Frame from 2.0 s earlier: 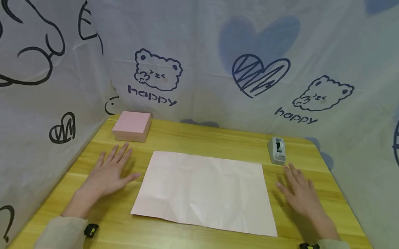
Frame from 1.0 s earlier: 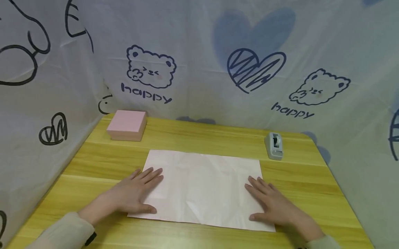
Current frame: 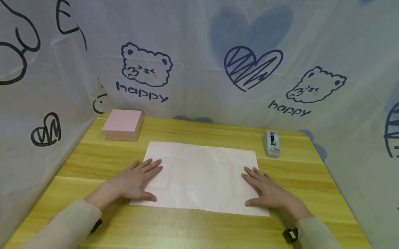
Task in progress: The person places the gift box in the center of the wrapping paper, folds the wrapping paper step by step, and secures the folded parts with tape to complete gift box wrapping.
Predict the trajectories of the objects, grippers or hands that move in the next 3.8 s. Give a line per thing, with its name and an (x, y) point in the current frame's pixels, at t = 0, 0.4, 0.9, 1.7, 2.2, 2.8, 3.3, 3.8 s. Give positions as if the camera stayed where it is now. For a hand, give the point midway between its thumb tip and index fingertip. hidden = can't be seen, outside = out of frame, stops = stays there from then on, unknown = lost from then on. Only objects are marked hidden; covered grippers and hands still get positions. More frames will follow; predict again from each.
pink gift box: (123, 124) (123, 124) (123, 124) (123, 124) (123, 124) (125, 124) (131, 116) (159, 118)
left hand: (161, 179) (160, 175) (150, 148) (113, 122) (110, 125) (114, 125) (120, 119) (146, 122)
right hand: (240, 184) (239, 176) (219, 144) (155, 128) (142, 129) (141, 127) (148, 120) (177, 123)

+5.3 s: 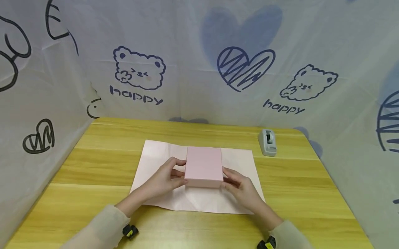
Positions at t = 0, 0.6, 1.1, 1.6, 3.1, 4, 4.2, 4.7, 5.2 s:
pink gift box: (204, 166) (204, 171) (205, 172) stops
pink wrapping paper: (199, 176) (199, 176) (199, 176) (199, 176) (199, 176) (200, 176) (200, 177) (195, 177) (189, 177)
right hand: (219, 173) (218, 178) (218, 179) (232, 172) (246, 177) (252, 168) (249, 167) (236, 166) (219, 174)

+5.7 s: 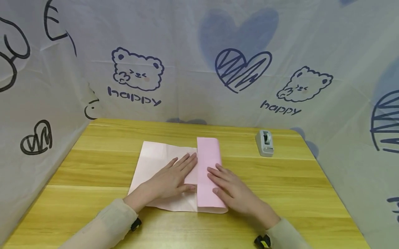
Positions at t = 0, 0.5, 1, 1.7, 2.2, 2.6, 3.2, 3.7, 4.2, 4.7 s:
right hand: (209, 178) (206, 178) (215, 166) (212, 166) (211, 166) (212, 165) (218, 181) (217, 182) (215, 167) (215, 151)

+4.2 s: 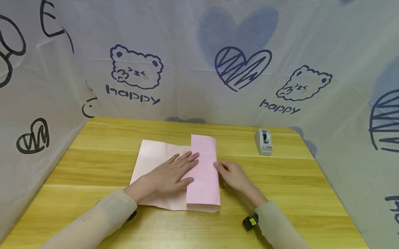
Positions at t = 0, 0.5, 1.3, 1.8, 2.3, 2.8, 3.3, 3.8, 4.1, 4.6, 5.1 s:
right hand: (214, 166) (215, 150) (213, 144) (213, 141) (214, 148) (214, 152) (214, 170) (217, 186) (215, 188) (216, 196) (217, 203)

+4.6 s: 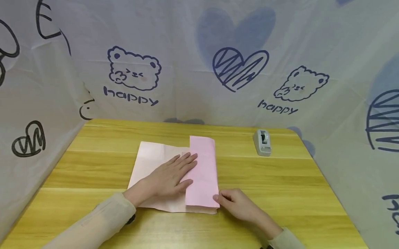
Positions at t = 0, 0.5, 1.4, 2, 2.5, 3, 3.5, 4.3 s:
pink wrapping paper: (181, 176) (180, 176) (180, 175) (180, 176) (178, 176) (177, 177) (178, 176) (197, 173)
right hand: (215, 197) (216, 204) (202, 163) stops

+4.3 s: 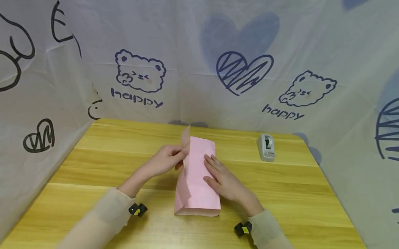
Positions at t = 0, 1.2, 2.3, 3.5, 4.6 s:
left hand: (183, 156) (197, 170) unknown
right hand: (203, 166) (209, 164) (213, 162) unknown

